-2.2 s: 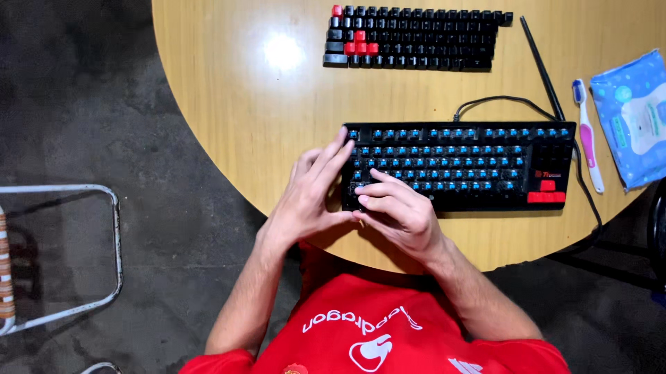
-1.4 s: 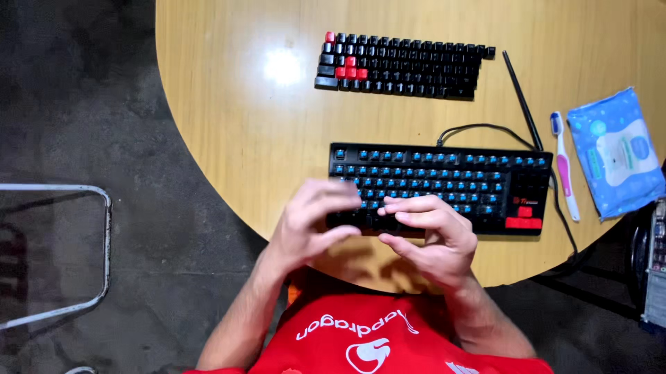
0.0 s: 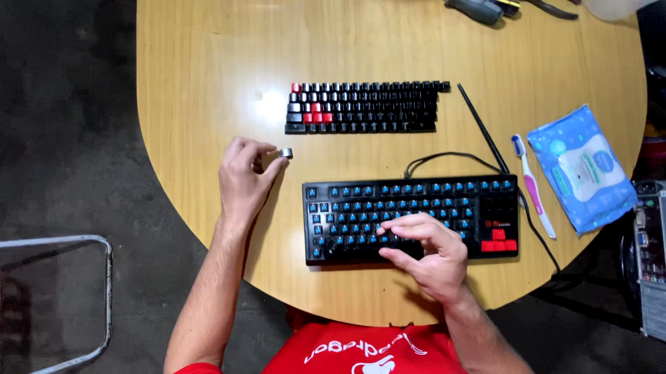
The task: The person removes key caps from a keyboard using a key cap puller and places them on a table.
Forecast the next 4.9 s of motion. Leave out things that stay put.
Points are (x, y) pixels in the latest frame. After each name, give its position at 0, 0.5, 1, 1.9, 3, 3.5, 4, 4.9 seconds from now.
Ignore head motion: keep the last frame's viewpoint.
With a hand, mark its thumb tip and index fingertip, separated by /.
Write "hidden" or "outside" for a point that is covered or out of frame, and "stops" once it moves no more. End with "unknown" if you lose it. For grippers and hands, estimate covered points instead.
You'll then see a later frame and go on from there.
small black keycap: (286, 154) (290, 139) stops
small black keycap: (331, 252) (331, 252) (331, 252) (331, 252) (353, 258) (339, 225) (318, 171) (303, 141)
black ring keycap puller: (388, 240) (339, 256) (347, 242) (324, 263) (356, 259) (352, 223) (336, 168) (319, 143)
left hand: (284, 160)/(273, 149) (286, 145)/(281, 147) (285, 157)/(274, 142) (327, 271)/(312, 222) (344, 264)/(347, 257) (332, 226)/(324, 214) (301, 193)/(281, 159) (285, 210)/(279, 192)
right hand: (378, 249)/(389, 230) (331, 272)/(337, 247) (338, 253)/(346, 234) (321, 269)/(323, 264) (353, 267)/(358, 253) (343, 228)/(337, 212) (320, 175)/(320, 164) (307, 147)/(315, 142)

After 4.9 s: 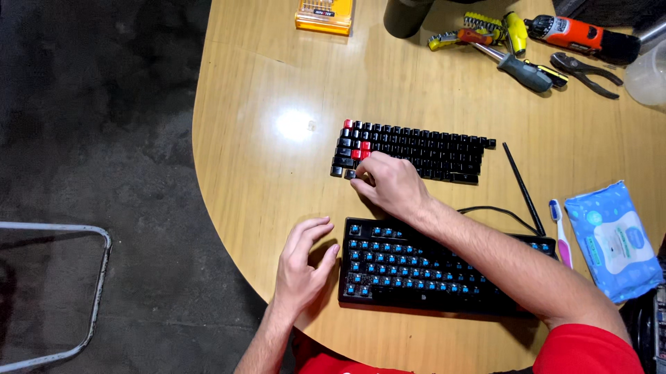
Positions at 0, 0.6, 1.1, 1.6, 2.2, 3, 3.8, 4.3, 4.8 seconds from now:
black ring keycap puller: (367, 179) hidden hidden (412, 349) (393, 319) (411, 338) (387, 318) (411, 331) (387, 316)
left hand: (334, 244)/(331, 226) (339, 250)/(337, 237) (426, 335)/(420, 317) (409, 351)/(408, 347) (390, 316)/(377, 253) (389, 320)/(379, 242) (385, 312)/(383, 247) (390, 323)/(385, 249) (384, 314)/(384, 249)
right hand: (355, 181)/(363, 177) (375, 216)/(359, 199) (442, 325)/(440, 317) (407, 368)/(413, 344) (388, 320)/(391, 312) (405, 345)/(414, 342) (383, 316)/(385, 314) (404, 336)/(410, 333) (384, 316)/(384, 314)

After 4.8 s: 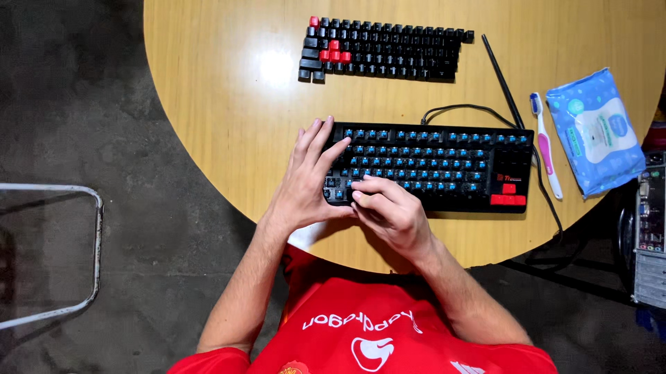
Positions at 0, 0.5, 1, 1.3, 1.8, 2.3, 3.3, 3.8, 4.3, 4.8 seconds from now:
small black keycap: (353, 196) (381, 206) (384, 207) (385, 178) (360, 125) (334, 86) (329, 78) stops
black ring keycap puller: (356, 203) (395, 216) (400, 199) (408, 172) (385, 116) (350, 88) (348, 84) (376, 140) (415, 217) (378, 202)
left hand: (358, 212)/(351, 139) (364, 216)/(352, 139) (370, 214)/(386, 209) (376, 180)/(387, 177) (344, 118)/(355, 120) (287, 94)/(284, 78) (291, 97)/(291, 91) (375, 156)/(369, 136) (405, 224)/(405, 219) (370, 214)/(348, 153)
right hand: (353, 203)/(353, 200) (380, 225)/(397, 215) (390, 210)/(398, 187) (405, 175)/(387, 170) (354, 136)/(351, 122) (336, 90)/(338, 76) (334, 80)/(339, 77) (409, 125)/(376, 129) (410, 228)/(414, 205) (372, 209)/(379, 194)

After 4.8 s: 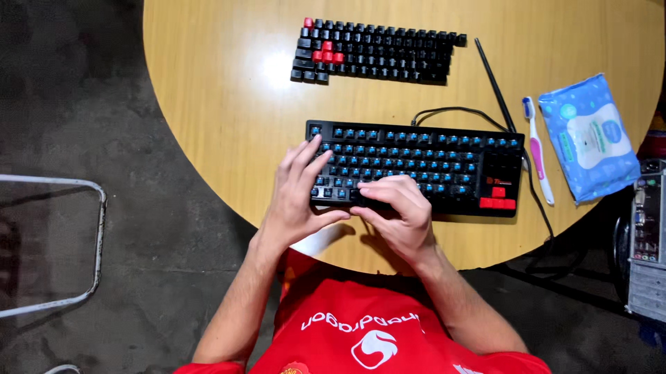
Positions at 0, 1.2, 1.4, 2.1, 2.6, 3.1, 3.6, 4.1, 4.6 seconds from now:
left hand: (353, 212)/(331, 150) (360, 208)/(345, 144) (360, 210)/(344, 143) (357, 206)/(344, 141) (354, 208)/(343, 141) (356, 208)/(343, 142) (357, 207)/(342, 141) (355, 209)/(342, 142) (358, 208)/(351, 160)

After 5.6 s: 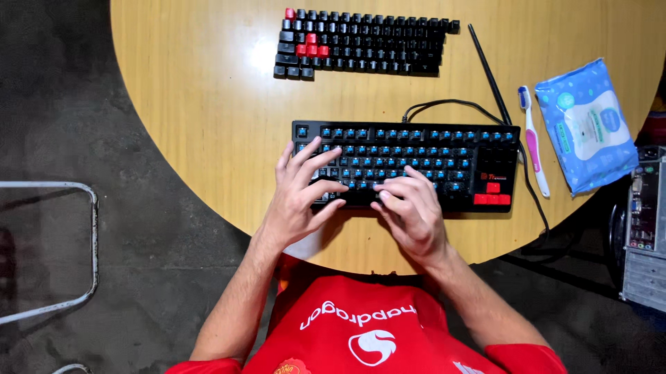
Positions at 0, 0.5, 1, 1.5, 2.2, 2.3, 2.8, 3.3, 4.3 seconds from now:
long black spacebar keycap: (369, 195) (381, 194) (380, 198) (381, 188) (357, 89) (357, 90) (349, 80) (348, 74) (349, 75)
black ring keycap puller: (381, 199) (415, 214) (438, 214) (462, 197) (405, 88) (403, 89) (393, 82) (388, 82) (399, 86)
left hand: (346, 198)/(346, 189) (349, 197)/(350, 188) (349, 205)/(347, 196) (343, 192)/(343, 179) (271, 83)/(269, 68) (268, 80)/(267, 68) (271, 82)/(272, 73) (272, 86)/(276, 79) (267, 93)/(269, 76)
right hand: (373, 204)/(379, 195) (392, 204)/(401, 194) (407, 207)/(426, 194) (418, 208)/(429, 175) (386, 95)/(385, 79) (385, 96)/(384, 81) (374, 86)/(376, 75) (370, 82)/(376, 76) (384, 85)/(389, 79)

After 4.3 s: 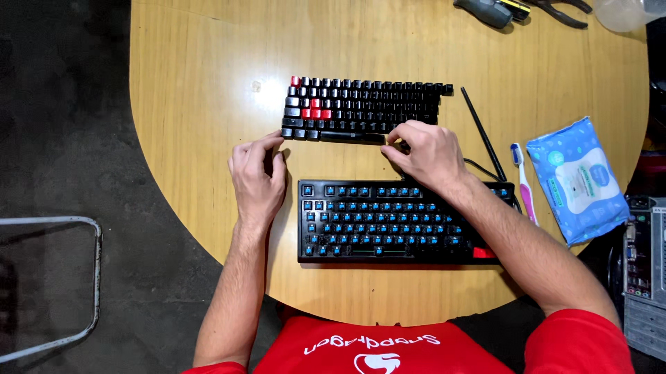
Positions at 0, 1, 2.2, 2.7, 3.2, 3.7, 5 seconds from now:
small black keycap: (420, 251) (420, 251) (420, 251) (420, 251) (420, 251) (420, 251) (413, 228)
black ring keycap puller: (402, 148) (435, 272) (448, 267) (437, 262) (437, 264) (442, 268) (459, 228)
left hand: (277, 156)/(280, 142) (432, 301)/(425, 282) (426, 269)/(422, 240) (425, 267)/(421, 240) (427, 269)/(421, 240) (426, 268)/(422, 242) (418, 235)/(421, 230)
right hand: (387, 146)/(392, 141) (458, 292)/(455, 279) (439, 271)/(449, 258) (431, 266)/(437, 263) (431, 266)/(437, 260) (438, 273)/(442, 268) (429, 236)/(425, 224)

